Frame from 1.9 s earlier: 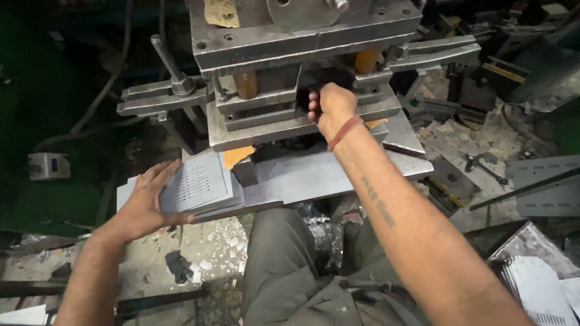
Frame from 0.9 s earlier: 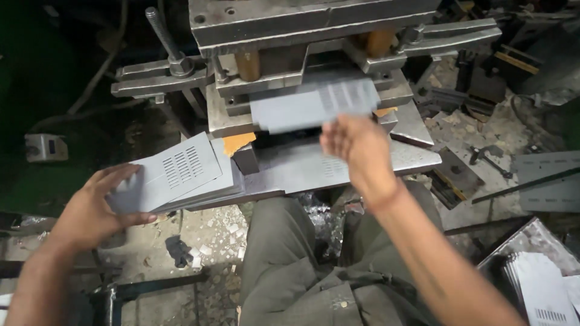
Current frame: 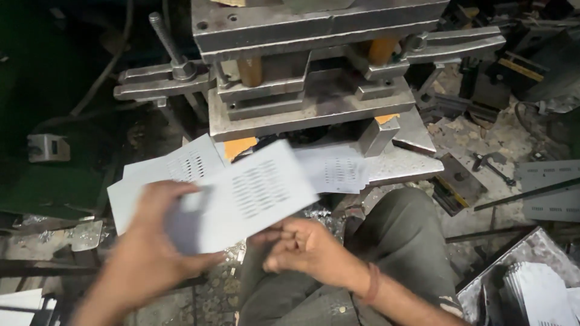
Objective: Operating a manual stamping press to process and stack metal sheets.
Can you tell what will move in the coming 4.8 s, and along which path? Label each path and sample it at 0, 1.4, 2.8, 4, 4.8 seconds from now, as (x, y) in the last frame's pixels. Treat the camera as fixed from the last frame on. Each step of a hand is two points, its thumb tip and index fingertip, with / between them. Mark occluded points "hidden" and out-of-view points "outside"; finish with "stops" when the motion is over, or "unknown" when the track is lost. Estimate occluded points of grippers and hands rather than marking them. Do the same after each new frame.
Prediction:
slotted grey metal sheet: (234, 199) (333, 59) (316, 107) (305, 169) (305, 169)
slotted grey metal sheet: (163, 174) (174, 172) (101, 181) (312, 118) (337, 60)
left hand: (216, 262)/(195, 190) (184, 215)/(165, 155) (24, 206)/(24, 204) (280, 117)/(277, 118) (219, 189)/(225, 171)
right hand: (273, 264)/(256, 230) (329, 76)/(318, 72) (350, 123)/(338, 127) (343, 140)/(340, 143) (331, 81)/(322, 76)

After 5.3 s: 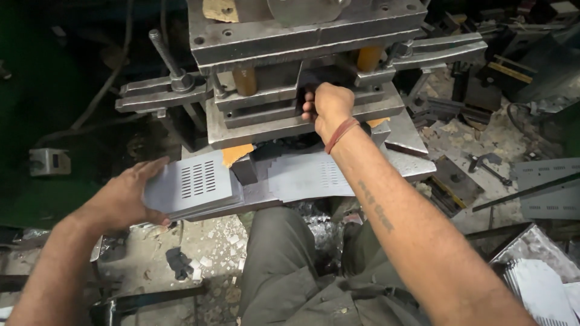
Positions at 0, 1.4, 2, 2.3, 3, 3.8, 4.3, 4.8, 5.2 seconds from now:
slotted grey metal sheet: (326, 77) (314, 184) (310, 183) (310, 183) (310, 183) (310, 183) (310, 183) (310, 183) hidden
slotted grey metal sheet: (179, 187) (189, 183) (183, 187) (172, 192) (317, 129) (326, 75) (323, 75) (319, 78) (313, 180)
slotted grey metal sheet: hidden hidden hidden (183, 185) (183, 185) (183, 185) (183, 185) (161, 187) (179, 206)
left hand: (160, 227)/(163, 157) (204, 213)/(200, 155) (196, 213)/(191, 157) (182, 215)/(172, 157) (202, 224)/(189, 160) (203, 219)/(190, 159) (182, 222)/(179, 158) (169, 226)/(155, 159) (193, 252)/(167, 177)
right hand: (322, 94)/(312, 91) (342, 197)/(336, 209) (324, 225)/(319, 232) (302, 240)/(296, 239) (338, 137)/(339, 144) (320, 93)/(309, 92) (319, 93)/(309, 90) (325, 90)/(312, 85) (342, 196)/(337, 197)

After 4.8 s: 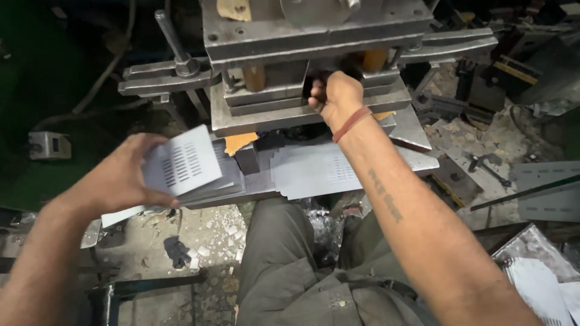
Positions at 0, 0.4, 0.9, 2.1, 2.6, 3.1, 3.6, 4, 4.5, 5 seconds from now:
slotted grey metal sheet: (328, 69) (319, 170) (317, 172) (317, 172) (317, 172) (317, 172) hidden hidden hidden hidden
slotted grey metal sheet: (167, 172) (186, 190) (286, 181) (335, 68) (334, 69) (323, 126) (321, 166) stops
slotted grey metal sheet: hidden (182, 174) (182, 174) (182, 174) (187, 167) (156, 174) (275, 186) (307, 178) (314, 193) (322, 160)
left hand: (173, 211)/(160, 144) (197, 236)/(173, 162) (291, 221)/(273, 140) (209, 208)/(192, 145) (170, 202)/(176, 138) (155, 223)/(134, 151) (273, 235)/(254, 159) (291, 185)/(288, 138) (278, 183)/(282, 149) (263, 170)/(262, 139)
right hand: (333, 82)/(321, 76) (346, 188)/(340, 189) (310, 203)/(300, 209) (332, 87)/(321, 85) (331, 86)/(320, 82) (350, 149)/(346, 154) (326, 208)/(323, 207) (326, 185)/(330, 195) (325, 202)/(315, 204) (343, 176)/(334, 177)

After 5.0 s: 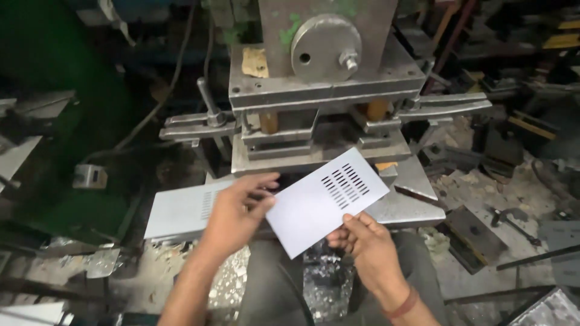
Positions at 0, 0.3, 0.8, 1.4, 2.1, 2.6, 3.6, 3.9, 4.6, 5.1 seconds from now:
slotted grey metal sheet: (326, 201) (343, 163) (351, 122) (353, 121) (353, 121) (336, 207) (324, 207) stops
slotted grey metal sheet: (186, 211) (186, 211) (186, 211) (186, 211) (209, 190) (203, 189) (341, 164) (349, 126) (352, 118) (350, 118)
left hand: (272, 204)/(275, 176) (206, 187)/(206, 163) (218, 227)/(216, 172) (215, 232)/(213, 174) (179, 234)/(194, 173) (182, 232)/(187, 174) (249, 209)/(233, 161) (212, 237)/(215, 176) stops
right hand: (349, 219)/(340, 219) (366, 180)/(358, 183) (350, 132)/(344, 132) (349, 136)/(342, 132) (350, 131)/(340, 128) (360, 227)/(354, 230) (362, 184)/(349, 183) (352, 139)/(342, 139) (346, 132)/(336, 131) (352, 131)/(341, 132)

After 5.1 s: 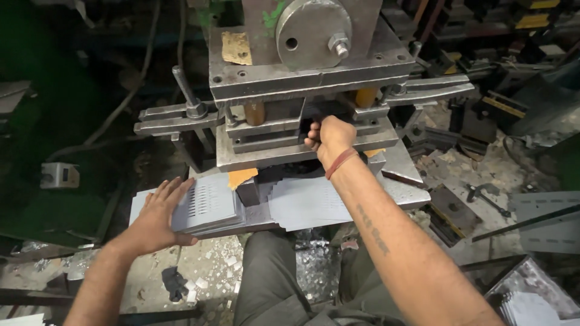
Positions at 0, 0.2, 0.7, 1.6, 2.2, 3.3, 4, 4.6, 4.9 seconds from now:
slotted grey metal sheet: (326, 110) (328, 110) (325, 109) (318, 162) (313, 204) (313, 204) (313, 204) hidden hidden
slotted grey metal sheet: (190, 204) (192, 204) (173, 200) (301, 207) (326, 120) (326, 111) (329, 112) (320, 206) (320, 206)
slotted grey metal sheet: hidden hidden hidden (187, 210) (187, 210) (187, 210) (187, 200) (256, 224) (310, 215)
left hand: (198, 246)/(192, 180) (188, 241)/(181, 181) (159, 243)/(154, 177) (296, 254)/(277, 186) (212, 240)/(197, 181) (214, 239)/(195, 178) (170, 241)/(166, 177) (245, 271)/(232, 194) (302, 263)/(284, 189)
right hand: (329, 122)/(318, 124) (329, 122)/(318, 123) (330, 118)/(319, 113) (313, 236)/(304, 238) (336, 131)/(327, 133) (325, 124)/(315, 124) (326, 125)/(317, 122) (339, 222)/(332, 233) (309, 246)/(301, 243)

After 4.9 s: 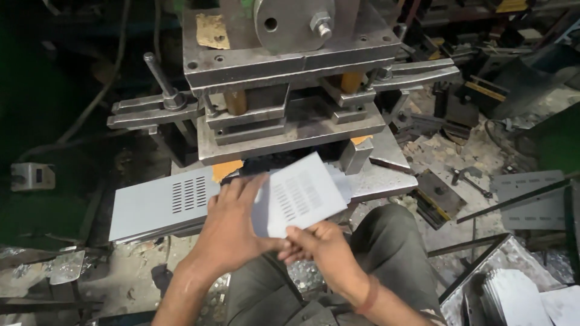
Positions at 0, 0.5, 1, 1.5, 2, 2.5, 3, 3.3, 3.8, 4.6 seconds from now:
slotted grey metal sheet: (288, 201) (302, 107) (307, 96) (309, 97) (308, 96) (306, 99) (304, 191) stops
slotted grey metal sheet: (163, 203) (163, 203) (163, 203) (163, 203) (163, 203) (178, 191) (180, 211) (217, 244) (316, 181) (322, 97)
left hand: (284, 251)/(263, 177) (195, 235)/(176, 173) (190, 231)/(176, 174) (187, 234)/(173, 173) (186, 229)/(172, 170) (167, 235)/(162, 167) (166, 265)/(145, 194) (190, 301)/(188, 217) (258, 237)/(236, 158) (183, 235)/(175, 172)
right hand: (291, 233)/(283, 231) (308, 115)/(309, 122) (308, 116)/(298, 110) (306, 113)/(296, 110) (305, 112)/(295, 109) (305, 108)/(299, 109) (323, 210)/(318, 213) (309, 216)/(306, 224) (315, 206)/(303, 208) (313, 114)/(302, 116)

